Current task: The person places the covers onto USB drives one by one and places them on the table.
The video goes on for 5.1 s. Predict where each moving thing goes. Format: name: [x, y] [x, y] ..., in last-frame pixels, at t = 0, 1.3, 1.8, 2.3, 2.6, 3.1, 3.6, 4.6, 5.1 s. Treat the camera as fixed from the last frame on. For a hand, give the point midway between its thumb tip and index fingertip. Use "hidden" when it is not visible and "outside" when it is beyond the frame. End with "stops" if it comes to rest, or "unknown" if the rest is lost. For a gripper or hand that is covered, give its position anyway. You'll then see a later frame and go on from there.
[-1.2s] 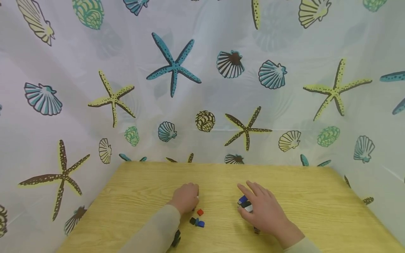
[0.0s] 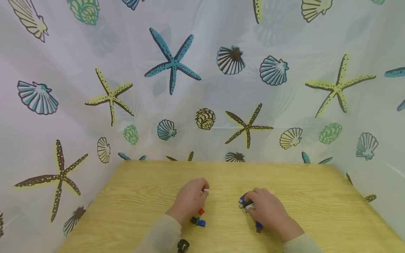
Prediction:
white USB cap: [206, 190] [209, 194] [209, 195] [211, 196] [211, 196] [215, 198] [216, 200] [220, 202] [220, 203]
white USB drive: [250, 207] [249, 208] [248, 208] [242, 207] [237, 205] [230, 202] stops
left hand: [209, 187] [212, 190] [212, 192] [214, 193] [215, 193] [218, 196] [220, 197] [222, 201] [223, 201]
right hand: [246, 202] [247, 204] [245, 205] [239, 204] [233, 201] [227, 199] stops

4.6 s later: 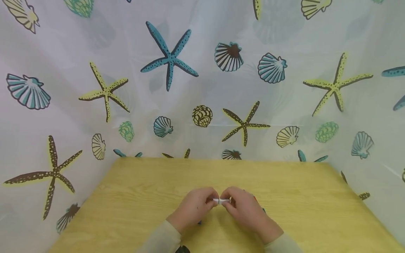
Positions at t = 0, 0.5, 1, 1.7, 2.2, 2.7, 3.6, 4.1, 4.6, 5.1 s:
white USB cap: [216, 200] [217, 201] [222, 199] [229, 197] [236, 203] [235, 207] stops
white USB drive: [225, 201] [224, 202] [224, 202] [237, 197] [242, 202] [242, 207] stops
red USB cap: [199, 210] [199, 210] [199, 210] [199, 210] [199, 210] [199, 210] [199, 210] [200, 206] [201, 203] [203, 200]
right hand: [221, 198] [222, 198] [222, 199] [234, 194] [240, 198] [240, 201] [240, 196] [240, 196] [240, 195] [244, 192]

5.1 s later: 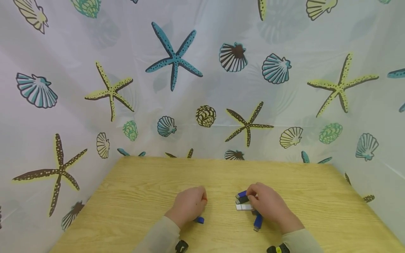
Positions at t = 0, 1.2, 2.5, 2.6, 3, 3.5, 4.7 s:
red USB cap: [206, 200] [209, 196] [212, 196] [212, 197] [215, 199] [217, 201] [219, 201]
red USB drive: hidden [256, 199] hidden hidden [227, 200] stops
left hand: [207, 197] [210, 193] [213, 194] [214, 195] [216, 196] [218, 199] [220, 199]
right hand: [247, 193] [256, 199] unknown

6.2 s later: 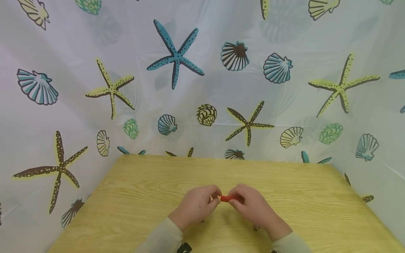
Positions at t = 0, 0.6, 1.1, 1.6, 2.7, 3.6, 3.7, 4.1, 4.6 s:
red USB cap: hidden [245, 185] [249, 197] [250, 201] stops
red USB drive: hidden [252, 187] [254, 197] [254, 202] stops
left hand: [221, 195] [218, 193] [216, 192] [215, 192] [200, 209] [200, 209] [200, 209] [204, 200] [205, 195]

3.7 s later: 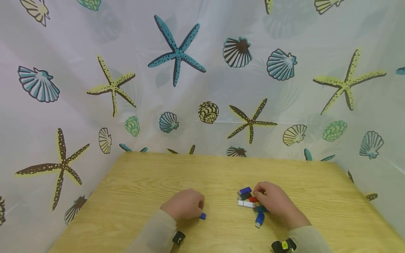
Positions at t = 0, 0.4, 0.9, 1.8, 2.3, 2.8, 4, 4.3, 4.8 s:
teal USB cap: hidden [205, 201] [206, 195] [206, 194] [208, 194] [211, 196] [218, 198] [220, 199] [222, 201]
teal USB drive: [261, 209] [261, 209] [261, 209] [260, 209] [260, 209] [247, 199] [232, 199] [230, 200] [229, 202]
left hand: [201, 206] [205, 198] [206, 192] [208, 191] [210, 192] [213, 194] [219, 195] [221, 197] [223, 198]
right hand: [253, 190] [253, 190] [255, 197] [259, 203] [259, 204] [246, 197] [231, 196] [230, 197] [228, 199]

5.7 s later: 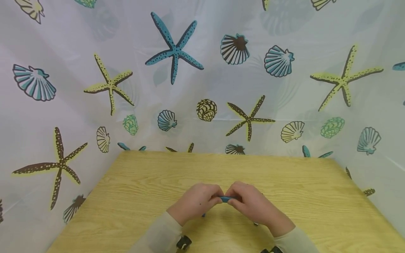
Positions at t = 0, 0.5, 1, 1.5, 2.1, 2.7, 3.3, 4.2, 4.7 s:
teal USB cap: [223, 199] [224, 199] [238, 191] [239, 203] [239, 206] stops
teal USB drive: [228, 200] [230, 199] [244, 192] [244, 203] [246, 207] stops
blue USB cap: [204, 215] [204, 215] [204, 215] [204, 215] [204, 215] [202, 216] [205, 210] [210, 202] [210, 201]
left hand: [223, 197] [224, 194] [220, 190] [217, 191] [214, 192] [204, 206] [204, 208] [211, 199] [211, 198]
right hand: [226, 196] [229, 193] [241, 188] [243, 197] [243, 198] [244, 197] [243, 197] [252, 204] [256, 211]

